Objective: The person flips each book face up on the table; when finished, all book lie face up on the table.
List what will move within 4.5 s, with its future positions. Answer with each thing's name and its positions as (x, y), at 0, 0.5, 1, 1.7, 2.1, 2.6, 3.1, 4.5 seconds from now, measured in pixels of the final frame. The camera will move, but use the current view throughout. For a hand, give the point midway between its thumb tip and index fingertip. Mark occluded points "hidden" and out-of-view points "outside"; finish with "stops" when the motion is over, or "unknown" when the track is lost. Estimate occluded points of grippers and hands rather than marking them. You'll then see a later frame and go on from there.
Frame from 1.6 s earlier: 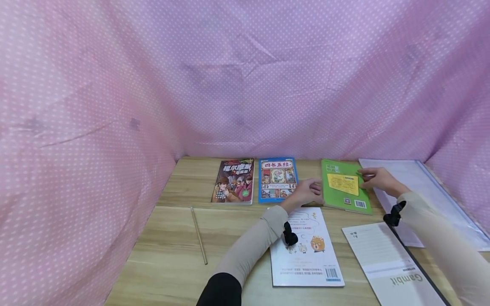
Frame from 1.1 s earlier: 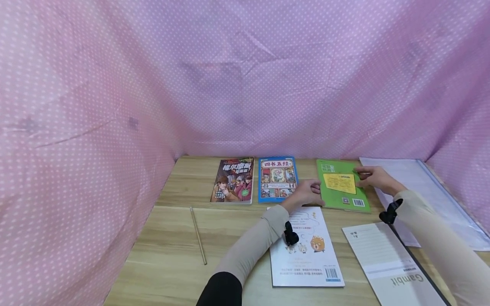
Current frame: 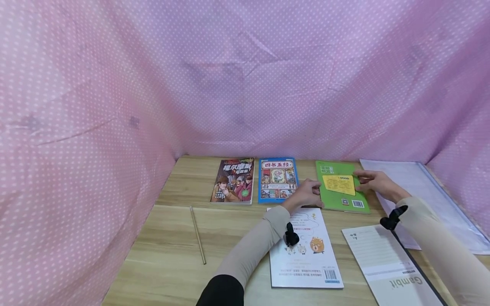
green book: (341, 185) (340, 185) (340, 185) (340, 185) (341, 182) (341, 178) (335, 174) (312, 174)
left hand: (323, 195) (323, 195) (324, 195) (323, 195) (323, 195) (323, 196) (324, 194) (312, 165)
right hand: (357, 182) (357, 179) (358, 181) (358, 177) (362, 171) (360, 162) (351, 158) (313, 168)

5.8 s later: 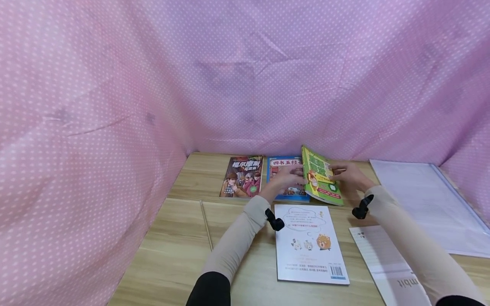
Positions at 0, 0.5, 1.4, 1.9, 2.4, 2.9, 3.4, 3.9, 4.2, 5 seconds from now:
green book: (320, 176) (329, 179) (333, 180) (335, 181) (337, 180) stops
left hand: (307, 174) (312, 181) (316, 183) (317, 185) (319, 185) (320, 187) (321, 188) (321, 187) (317, 183) (284, 197)
right hand: (330, 173) (340, 174) (346, 175) (348, 176) (351, 176) (353, 176) (354, 177) (353, 176) (354, 175) (346, 181)

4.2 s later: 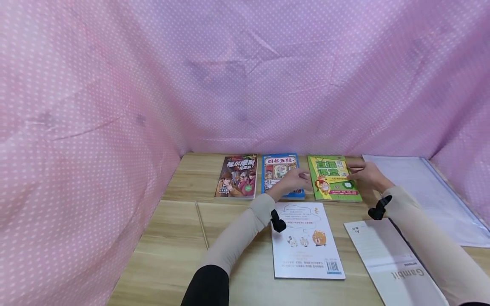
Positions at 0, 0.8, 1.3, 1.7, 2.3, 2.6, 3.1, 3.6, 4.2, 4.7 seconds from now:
white book with cartoon cat: (306, 238) (306, 238) (306, 238) (306, 238) (306, 238) (306, 239) (306, 240) (305, 240) (306, 235) (309, 228)
left hand: (311, 181) (279, 195) (268, 210) (269, 218) (272, 218) (273, 220) (273, 220) (273, 220) (272, 219) (276, 215)
right hand: (348, 171) (340, 177) (328, 204) (324, 214) (323, 214) (323, 215) (322, 214) (323, 214) (326, 208) (328, 197)

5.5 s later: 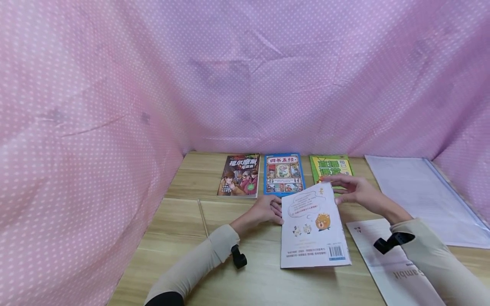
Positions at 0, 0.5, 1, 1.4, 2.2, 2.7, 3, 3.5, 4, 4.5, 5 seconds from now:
white book with cartoon cat: (312, 226) (315, 224) (314, 223) (309, 222) (304, 222) (296, 220) (291, 219) (284, 221) (282, 221) (280, 222) (277, 223)
left hand: (283, 215) (286, 215) (290, 217) (293, 216) (302, 200) (294, 186) (287, 185) (278, 184) (276, 185) (273, 185) (267, 187)
right hand: (329, 192) (327, 187) (323, 183) (317, 181) (307, 178) (295, 177) (288, 177) (281, 186) (281, 194) (283, 200) (283, 202)

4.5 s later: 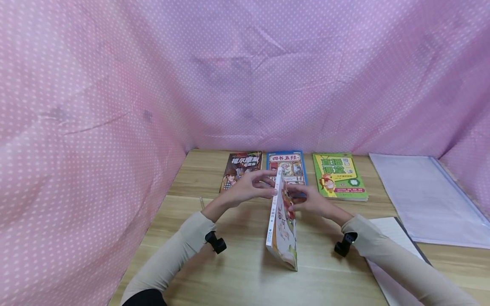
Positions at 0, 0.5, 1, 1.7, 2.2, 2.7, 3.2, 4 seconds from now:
white book with cartoon cat: (282, 220) (279, 222) (276, 222) (274, 224) (275, 226) (285, 229) (290, 230) (295, 230)
left hand: (275, 184) (270, 185) (265, 187) (259, 191) (257, 196) (260, 201) (263, 204) (265, 209)
right hand: (285, 199) (285, 201) (285, 201) (286, 203) (290, 205) (299, 207) (305, 206) (310, 205)

